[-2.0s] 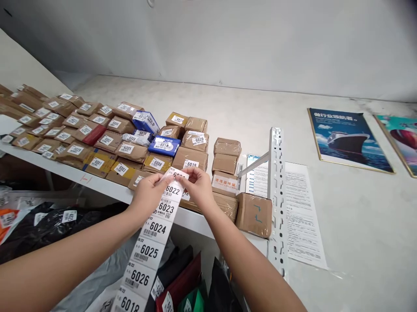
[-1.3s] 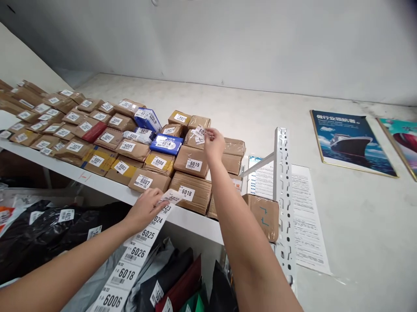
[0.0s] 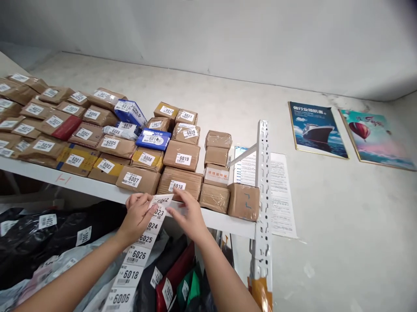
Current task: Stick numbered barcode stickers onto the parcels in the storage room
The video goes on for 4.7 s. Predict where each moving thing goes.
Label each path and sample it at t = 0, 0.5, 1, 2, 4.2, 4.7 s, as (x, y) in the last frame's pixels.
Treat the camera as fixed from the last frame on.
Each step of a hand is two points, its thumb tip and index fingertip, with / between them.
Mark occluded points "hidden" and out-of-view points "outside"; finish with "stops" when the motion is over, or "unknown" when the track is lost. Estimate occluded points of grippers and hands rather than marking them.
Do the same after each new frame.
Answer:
strip of numbered barcode stickers: (139, 253) outside outside (180, 296) outside outside
barcode sticker 6022: (162, 201) (175, 229) (206, 200) hidden (210, 202) (210, 202)
barcode sticker 6023: (156, 212) (170, 262) (199, 260) (195, 208) (218, 177) (218, 177)
barcode sticker 6024: (151, 225) (159, 292) (191, 289) (194, 226) (129, 270) (214, 156)
barcode sticker 6025: (145, 239) outside outside (190, 258) outside (149, 272)
barcode sticker 6026: (137, 256) outside outside (185, 272) outside (144, 297)
barcode sticker 6018: (129, 276) outside outside (180, 303) outside outside
barcode sticker 6006: (120, 299) hidden hidden outside hidden hidden
left hand: (157, 207)/(158, 208) (175, 228)/(163, 246) (201, 252)/(186, 262) (198, 206)/(193, 214) (142, 280)/(141, 270) unknown
right hand: (168, 207)/(171, 190) (183, 229)/(183, 229) (213, 198)/(208, 199) (203, 204)/(201, 206) (151, 257)/(144, 263) (219, 156)/(215, 153)

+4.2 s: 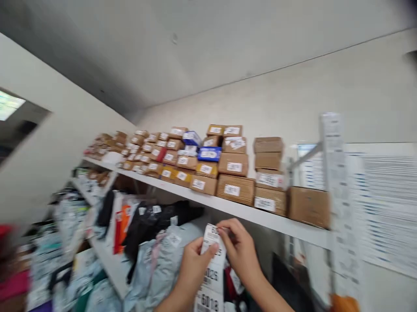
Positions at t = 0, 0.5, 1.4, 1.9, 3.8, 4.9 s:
strip of numbered barcode stickers: (211, 273) (223, 266) (242, 254) (249, 254) (251, 271) (274, 296)
barcode sticker 6024: (214, 231) (266, 162) (269, 163) stops
barcode sticker 6025: (214, 251) (225, 235) (241, 209) (243, 203) (271, 146) (271, 146)
barcode sticker 6026: (210, 275) (223, 255) (240, 226) (242, 217) (245, 249) (269, 260)
barcode sticker 6018: (208, 302) (223, 277) (242, 243) (245, 235) (253, 276) (270, 282)
barcode sticker 6006: hidden hidden (242, 262) (248, 256) hidden (271, 306)
right hand: (224, 230)/(220, 234) (272, 161)/(267, 159) (241, 209)/(237, 204) (246, 200)/(244, 201) (268, 162)/(263, 152) (276, 260)/(277, 256)

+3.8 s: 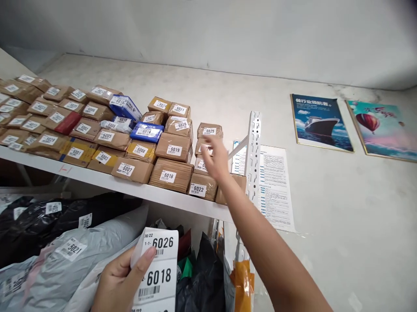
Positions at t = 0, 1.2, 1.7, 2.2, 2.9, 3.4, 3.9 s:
strip of numbered barcode stickers: (156, 273) (181, 286) (186, 303) outside hidden outside hidden
barcode sticker 6026: (160, 244) (188, 245) (228, 194) (234, 190) stops
barcode sticker 6018: (157, 279) (183, 270) (191, 291) outside outside outside hidden
dark gray plastic mailer bag: (203, 279) (203, 279) (203, 279) (203, 279) (203, 279) (203, 279) (210, 286)
left hand: (163, 243)/(161, 258) (186, 243)/(177, 258) (190, 276)/(166, 303) unknown
right hand: (204, 144)/(201, 134) (192, 245)/(194, 241) (235, 197)/(233, 199) (226, 201)/(227, 195) unknown

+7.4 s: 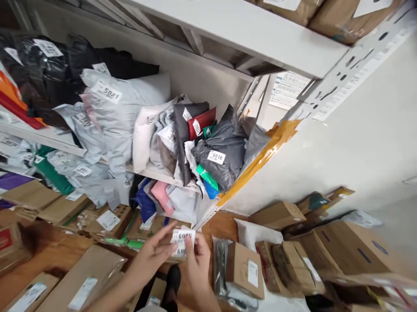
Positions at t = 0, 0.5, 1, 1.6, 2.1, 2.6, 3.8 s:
strip of numbered barcode stickers: (182, 244) outside (125, 260) (136, 210) (136, 210) (138, 210) (137, 203)
barcode sticker 6006: (184, 236) outside (138, 242) (143, 199) (141, 196) hidden hidden
left hand: (174, 237)/(177, 221) outside/(132, 297) (147, 196)/(148, 191) (136, 191)/(142, 191) (139, 189)/(143, 184) (142, 187)/(149, 187) (146, 185)/(146, 185)
right hand: (188, 236)/(184, 237) outside unknown

